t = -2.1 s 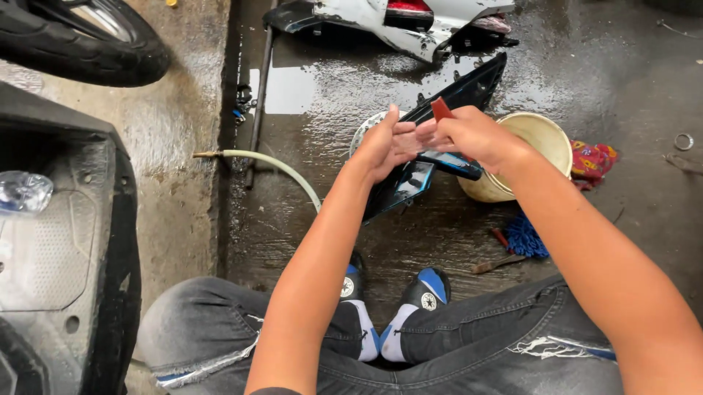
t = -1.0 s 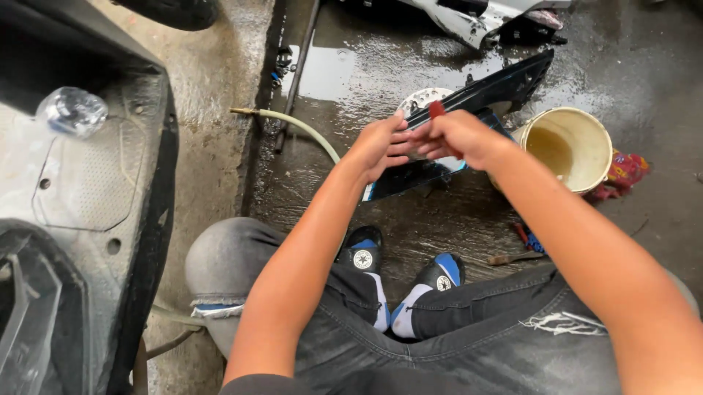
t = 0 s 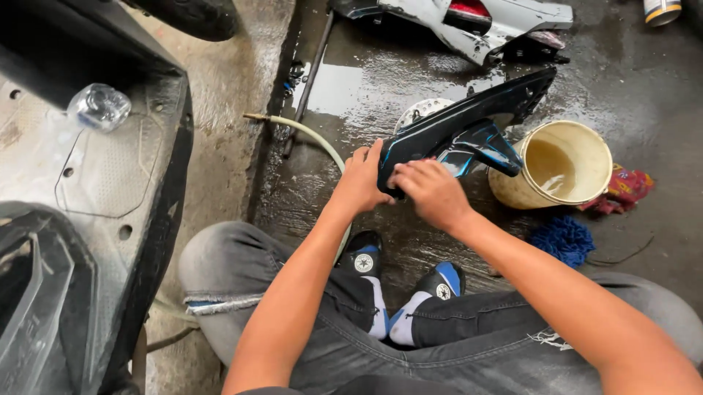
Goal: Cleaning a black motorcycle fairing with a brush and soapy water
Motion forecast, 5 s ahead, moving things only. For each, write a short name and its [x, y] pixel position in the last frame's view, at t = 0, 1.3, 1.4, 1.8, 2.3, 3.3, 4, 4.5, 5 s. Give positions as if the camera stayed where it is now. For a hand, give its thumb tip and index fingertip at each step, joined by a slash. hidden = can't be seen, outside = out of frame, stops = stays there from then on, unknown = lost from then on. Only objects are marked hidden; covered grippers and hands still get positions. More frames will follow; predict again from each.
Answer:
small red scrubbing pad: hidden hidden hidden [448, 127] [445, 131] [439, 139] [452, 134] [449, 133] [420, 136]
left hand: [391, 204]/[376, 142] [381, 212]/[373, 158] [390, 206]/[376, 158] [388, 198]/[377, 159] [387, 198]/[376, 158] [387, 198]/[377, 158] [387, 197]/[378, 157] [389, 195]/[360, 161] [365, 199]/[355, 186]
right hand: [408, 179]/[394, 176] [416, 181]/[407, 142] [402, 201]/[386, 162] [443, 162]/[445, 125] [451, 158]/[453, 123] [429, 176]/[413, 144] [434, 170]/[425, 137] [433, 169]/[422, 135] [406, 174]/[391, 144]

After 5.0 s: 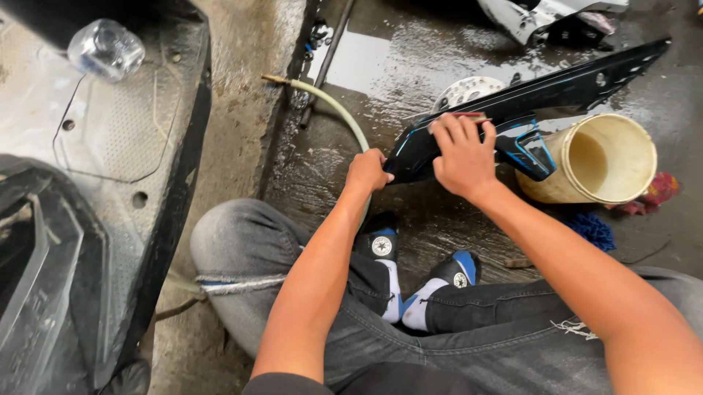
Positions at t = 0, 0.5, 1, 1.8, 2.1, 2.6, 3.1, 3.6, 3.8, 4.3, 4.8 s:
small red scrubbing pad: [466, 117] [471, 114] [449, 134] [421, 149] [453, 110] [433, 104] [480, 109] [481, 115] [459, 125] [491, 114] [507, 113]
left hand: [390, 180]/[381, 165] [391, 175]/[387, 164] [390, 175]/[385, 165] [385, 172]/[379, 166] [382, 171]/[376, 165] [385, 172]/[374, 164] [384, 172]/[398, 121] [417, 170]/[415, 119] [413, 174]/[416, 118] [403, 179]/[411, 124] [402, 179]/[411, 129]
right hand: [444, 155]/[433, 123] [451, 152]/[439, 119] [443, 173]/[423, 145] [419, 192]/[395, 165] [437, 147]/[420, 118] [419, 145]/[405, 120] [463, 151]/[451, 115] [461, 156]/[452, 118] [440, 167]/[428, 131] [462, 152]/[463, 113] [475, 142]/[483, 102]

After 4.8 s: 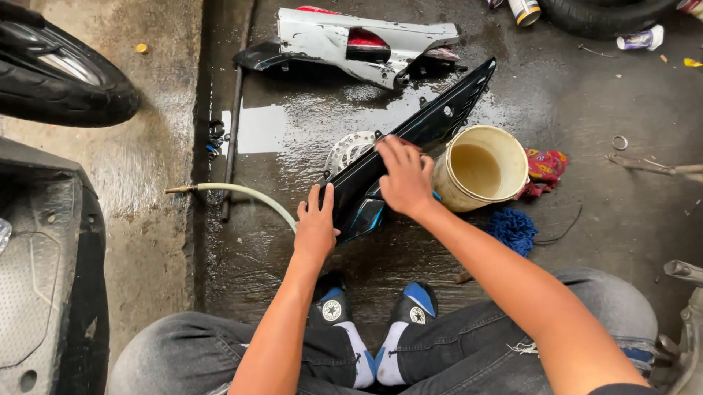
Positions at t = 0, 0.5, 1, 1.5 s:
small red scrubbing pad: [403, 144] [411, 141] [417, 133] [398, 137]
right hand: [388, 177]/[379, 142] [394, 173]/[381, 141] [405, 166]/[392, 135] [390, 177]/[369, 152]

